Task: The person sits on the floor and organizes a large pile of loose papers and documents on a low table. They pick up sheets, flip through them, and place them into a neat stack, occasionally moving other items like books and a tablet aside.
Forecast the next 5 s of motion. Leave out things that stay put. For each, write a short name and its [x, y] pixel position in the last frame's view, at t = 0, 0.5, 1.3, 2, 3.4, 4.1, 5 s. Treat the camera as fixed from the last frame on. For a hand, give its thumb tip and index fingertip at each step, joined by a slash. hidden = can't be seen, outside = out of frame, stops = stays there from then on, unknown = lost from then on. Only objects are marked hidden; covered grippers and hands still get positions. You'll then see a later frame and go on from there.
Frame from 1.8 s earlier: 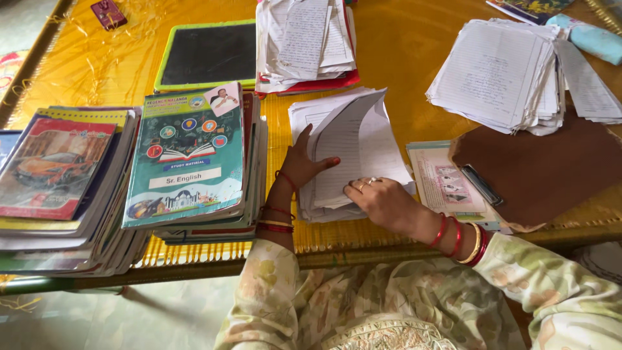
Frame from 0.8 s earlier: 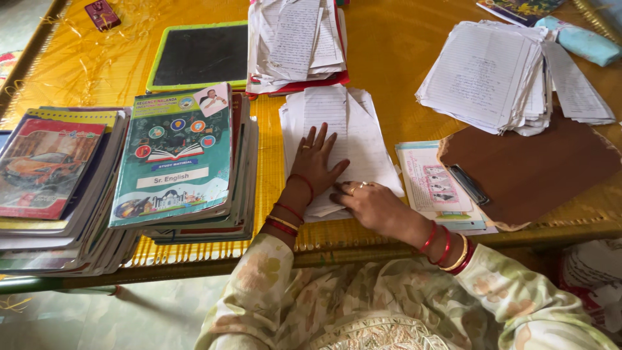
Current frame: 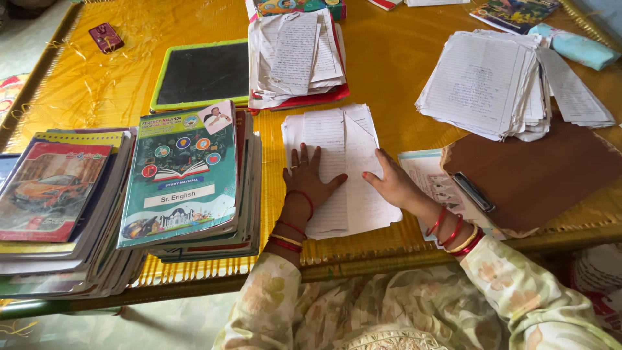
lined sheet with a column of handwriting: [476, 85] [476, 85] [474, 82] [477, 73] [337, 171] stops
pink and white written sheet: hidden hidden hidden hidden [472, 87] [472, 75] [476, 67]
left hand: [346, 179]/[316, 147] [342, 179]/[313, 147] [342, 179]/[313, 149] [342, 180]/[313, 149] [307, 153]/[289, 141] [338, 188]/[325, 154] [340, 189]/[327, 155]
right hand: [365, 175]/[379, 150] [387, 149]/[392, 129] [492, 134]/[505, 117] [480, 121]/[488, 112] [346, 219]/[330, 204] [444, 113]/[449, 103] [482, 96]/[485, 77]

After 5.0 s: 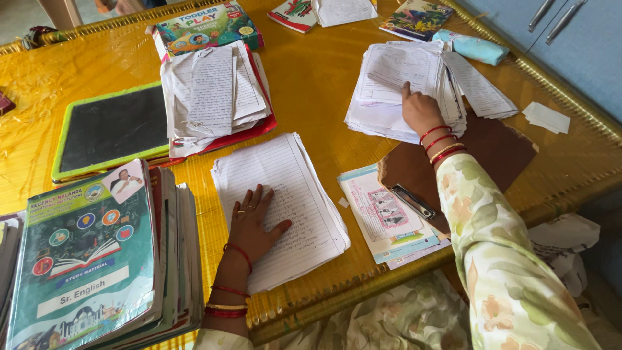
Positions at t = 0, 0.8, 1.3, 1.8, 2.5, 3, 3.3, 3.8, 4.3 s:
pink and white written sheet: [398, 75] [387, 60] [268, 184] [272, 195] [278, 199] stops
blank white sheet: [381, 117] [381, 117] [381, 117] [381, 117] [381, 117] [475, 115] [531, 121] [538, 122] [529, 120]
left hand: [290, 223]/[270, 190] [292, 224]/[273, 191] [205, 190]/[232, 177] [232, 187]/[233, 178] [266, 197]/[252, 175] [293, 213]/[276, 184] stops
right hand: [411, 101]/[410, 82] [390, 95]/[393, 93] [310, 228]/[313, 232] [310, 217]/[296, 209] [323, 237]/[292, 224] [410, 92]/[418, 95] [449, 109]/[463, 106] [469, 147]/[502, 122] [503, 125]/[510, 118]

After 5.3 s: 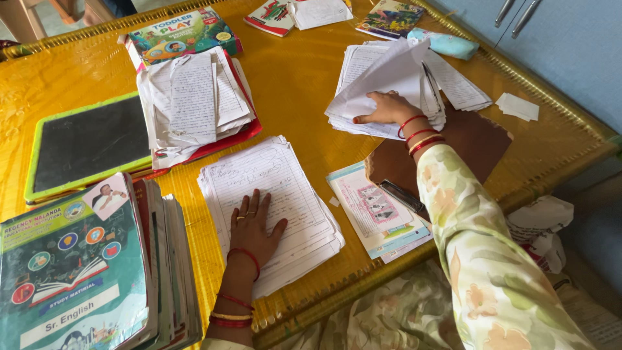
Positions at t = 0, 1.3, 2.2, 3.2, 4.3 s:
blank white sheet: [381, 87] [379, 90] [365, 70] [281, 226] [267, 223]
left hand: [285, 221]/[267, 194] [284, 221]/[265, 193] [264, 205]/[257, 194] [224, 210]/[219, 194] [231, 211]/[208, 197]
right hand: [358, 125]/[370, 95] [362, 126]/[370, 104] [371, 100]/[362, 94] [303, 253]/[278, 244] [283, 240]/[278, 208]

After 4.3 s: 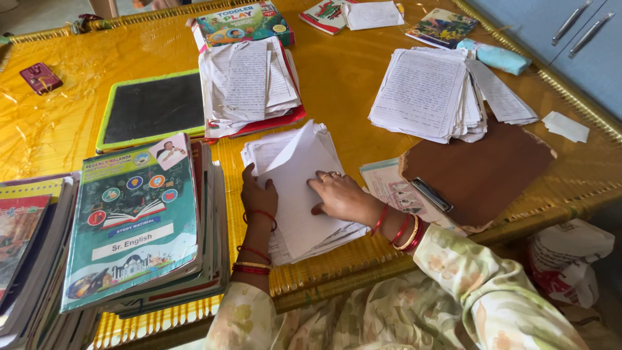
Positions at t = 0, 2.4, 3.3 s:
left hand: [269, 182]/[251, 165] outside [304, 176]/[284, 157]
right hand: [314, 211]/[313, 182] [300, 192]/[316, 170] [307, 180]/[308, 137]

